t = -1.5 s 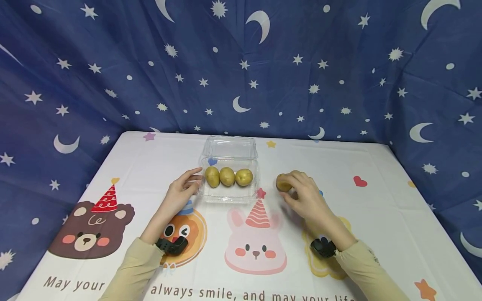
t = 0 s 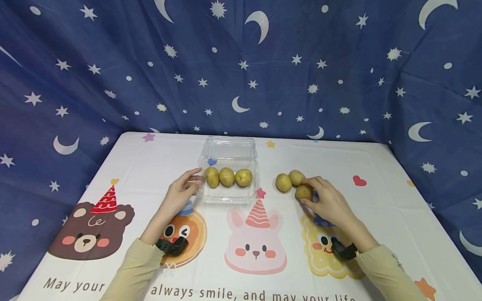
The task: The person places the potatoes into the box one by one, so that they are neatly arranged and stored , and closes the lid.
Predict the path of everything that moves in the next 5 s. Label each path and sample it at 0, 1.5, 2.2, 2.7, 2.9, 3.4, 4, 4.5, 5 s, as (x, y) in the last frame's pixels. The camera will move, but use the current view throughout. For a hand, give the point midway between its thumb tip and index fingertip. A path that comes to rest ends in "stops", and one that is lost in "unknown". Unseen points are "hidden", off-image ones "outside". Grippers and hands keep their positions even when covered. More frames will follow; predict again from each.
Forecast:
yellow potato: (304, 194) (302, 194) (290, 190) (276, 187) (269, 185) (255, 185) (236, 184) (224, 183) (214, 186)
right hand: (301, 191) (299, 193) (287, 189) (273, 187) (267, 185) (251, 184) (233, 183) (220, 183) (212, 184)

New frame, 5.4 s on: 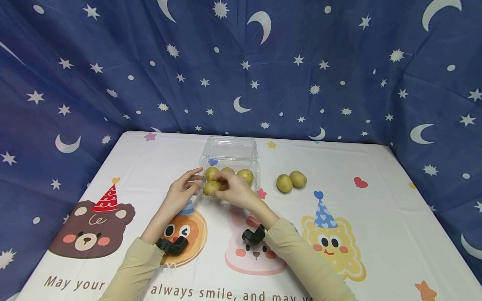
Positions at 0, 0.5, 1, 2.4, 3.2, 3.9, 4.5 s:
right hand: (211, 186) (213, 186) (222, 187) (273, 172) (296, 173) (296, 177) (297, 177)

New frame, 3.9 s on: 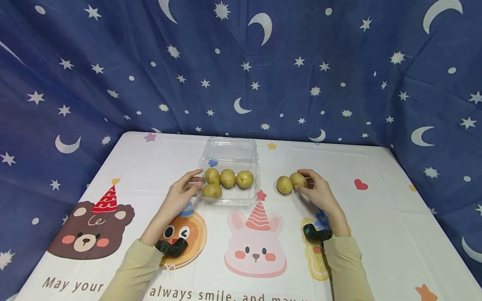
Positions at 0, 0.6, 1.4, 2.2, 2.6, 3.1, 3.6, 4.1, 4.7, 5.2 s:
yellow potato: (298, 181) (299, 180) (300, 175) (282, 174) (269, 177) (253, 180) (242, 186) (233, 190) (230, 193) (230, 193)
right hand: (296, 178) (297, 178) (299, 173) (280, 174) (268, 176) (252, 179) (239, 185) (230, 190) stops

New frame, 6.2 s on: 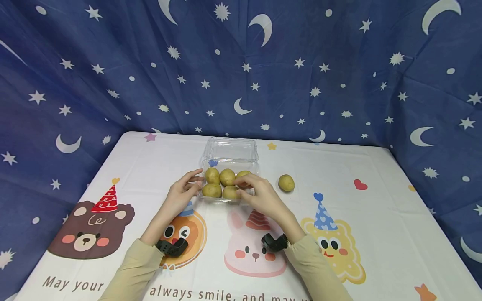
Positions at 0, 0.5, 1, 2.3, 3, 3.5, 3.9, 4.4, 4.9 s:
yellow potato: (286, 183) (286, 183) (286, 183) (286, 183) (286, 183) (286, 182) (282, 180) (271, 180) (261, 185)
right hand: (235, 188) (247, 182) (265, 174) (283, 180) (283, 181) (283, 180) (278, 179) (268, 179) (258, 183)

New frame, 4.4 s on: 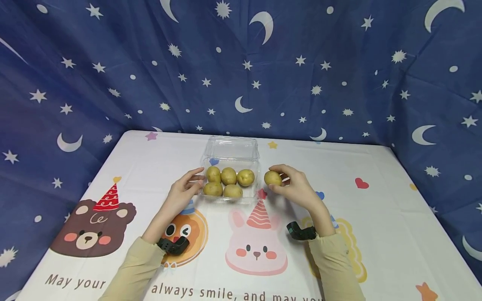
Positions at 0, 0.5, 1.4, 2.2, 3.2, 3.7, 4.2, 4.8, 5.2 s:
yellow potato: (273, 179) (262, 183) (251, 189) stops
clear plastic box's hinged lid: (232, 149) (232, 149) (232, 149) (232, 149) (232, 149) (232, 149) (231, 149) (232, 146) (233, 138)
left hand: (202, 174) (203, 175) (202, 175) (203, 175) (197, 167) (196, 155) (201, 150) (204, 147) (204, 143)
right hand: (269, 178) (259, 182) (245, 188) (247, 186) (257, 173) (265, 156) (260, 157) (257, 153) (259, 149)

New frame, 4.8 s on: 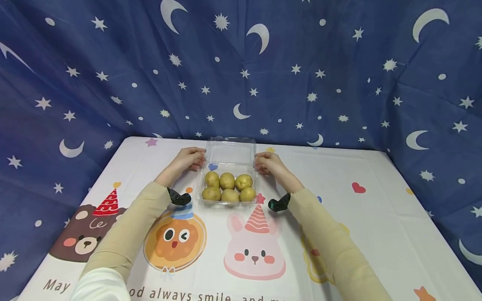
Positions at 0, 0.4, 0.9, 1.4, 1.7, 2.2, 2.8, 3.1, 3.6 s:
clear plastic box's hinged lid: (230, 151) (231, 144) (231, 141) (231, 145) (230, 151) (229, 167) (230, 179) (229, 182) hidden
left hand: (203, 152) (203, 148) (202, 144) (200, 141) (196, 148) (194, 163) (194, 181) (196, 189) unknown
right hand: (255, 158) (257, 154) (259, 148) (259, 145) (261, 149) (260, 167) (262, 184) (258, 197) unknown

